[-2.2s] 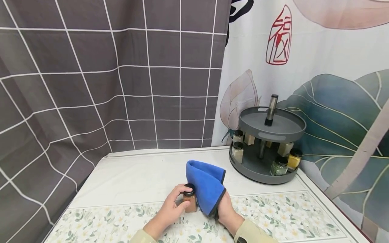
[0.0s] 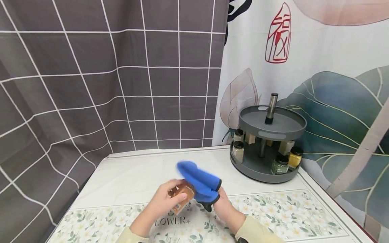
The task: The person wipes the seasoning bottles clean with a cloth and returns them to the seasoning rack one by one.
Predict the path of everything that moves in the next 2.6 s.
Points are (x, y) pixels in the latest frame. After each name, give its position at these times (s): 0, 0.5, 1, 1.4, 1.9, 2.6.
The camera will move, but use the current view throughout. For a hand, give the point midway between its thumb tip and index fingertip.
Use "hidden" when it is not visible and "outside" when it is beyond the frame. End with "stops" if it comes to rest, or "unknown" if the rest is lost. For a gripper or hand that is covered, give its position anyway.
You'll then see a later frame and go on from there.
orange spice bottle with black cap: (182, 198) (187, 193) (177, 182) (184, 195) (205, 170) (255, 161)
blue cloth with black trim: (201, 183) (204, 188) (207, 193) (208, 197) stops
left hand: (189, 188) (191, 188) (178, 176) (182, 182) (181, 177) (170, 172)

